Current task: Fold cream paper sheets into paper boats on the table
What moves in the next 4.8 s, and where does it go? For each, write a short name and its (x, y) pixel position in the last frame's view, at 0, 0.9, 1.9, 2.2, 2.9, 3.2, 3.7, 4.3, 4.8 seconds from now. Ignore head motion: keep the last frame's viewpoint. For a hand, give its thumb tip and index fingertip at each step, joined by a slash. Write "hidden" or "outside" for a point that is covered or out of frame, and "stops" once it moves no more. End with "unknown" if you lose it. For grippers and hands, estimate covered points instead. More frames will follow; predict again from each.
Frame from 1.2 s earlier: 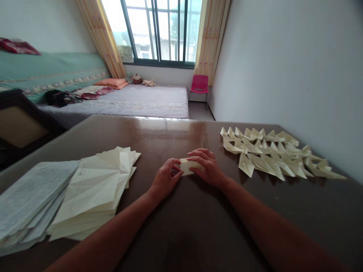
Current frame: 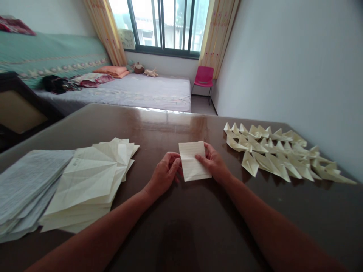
small folded cream paper sheet: (194, 161) (187, 163) (187, 161) (187, 161) (188, 160) (187, 158) (186, 161) (185, 165) (184, 166)
left hand: (181, 162)/(183, 157) (175, 173)/(185, 173) (178, 174)/(186, 170) (180, 175)/(184, 171) (179, 176)/(185, 171) (180, 171)/(185, 168) (185, 178)/(189, 177) (184, 175)/(177, 181) (181, 173)/(173, 178)
right hand: (197, 155)/(198, 144) (193, 179)/(190, 177) (192, 166)/(198, 171) (193, 166)/(199, 170) (198, 177)/(196, 178) (198, 168)/(196, 168) (198, 157)/(193, 156) (191, 171)/(188, 171) (191, 179)/(188, 171)

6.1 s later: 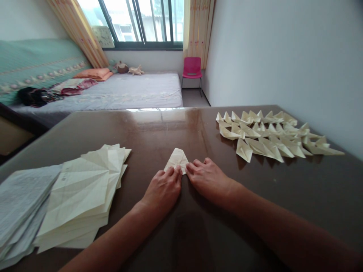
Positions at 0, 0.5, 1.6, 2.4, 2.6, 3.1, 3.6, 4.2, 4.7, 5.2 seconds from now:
small folded cream paper sheet: (178, 162) (176, 163) (184, 169) stops
left hand: (177, 182)/(182, 174) (178, 178)/(179, 180) (182, 178)/(185, 168) (175, 166)/(178, 162) (175, 167)/(179, 161) (181, 176)/(188, 169) (179, 175)/(192, 166) (179, 176)/(191, 166) (180, 176)/(188, 167) (170, 179)/(172, 179)
right hand: (192, 178)/(189, 178) (185, 174)/(186, 175) (191, 183)/(180, 164) (190, 165)/(190, 165) (190, 163)/(190, 162) (189, 160)/(190, 161) (193, 160)/(194, 160) (195, 162)/(198, 162) (187, 166)/(190, 168) (191, 161)/(194, 160)

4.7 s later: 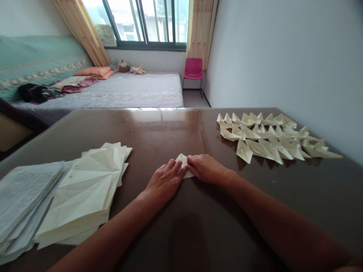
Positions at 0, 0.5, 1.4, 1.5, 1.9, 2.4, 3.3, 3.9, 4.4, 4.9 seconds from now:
small folded cream paper sheet: (185, 166) (185, 168) (186, 176) (186, 179) (183, 160) (181, 157) stops
left hand: (180, 175)/(188, 167) (170, 179)/(172, 178) (180, 169)/(182, 157) (181, 171)/(183, 163) (178, 162)/(172, 164) (173, 162)/(175, 154) (173, 160)/(175, 157) (177, 171)/(186, 163) (172, 169)/(176, 165) (174, 166)/(176, 164)
right hand: (188, 166)/(191, 168) (191, 161)/(195, 160) (187, 167)/(184, 163) (186, 170)/(184, 161) (187, 154)/(188, 151) (189, 160)/(188, 160) (197, 158)/(195, 156) (192, 160)/(189, 160) (200, 168)/(199, 172) (194, 162)/(196, 161)

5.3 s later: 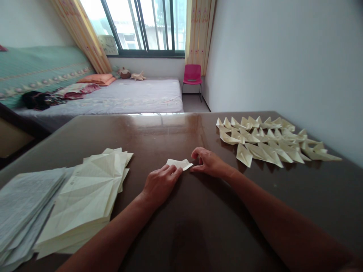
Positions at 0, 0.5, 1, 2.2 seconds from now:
left hand: (177, 176)/(180, 173) (179, 179)/(183, 175) (181, 176)/(182, 174) (179, 174)/(185, 160)
right hand: (192, 170)/(193, 160) (191, 173)/(190, 164) (191, 168)/(189, 169) (188, 167)/(188, 167)

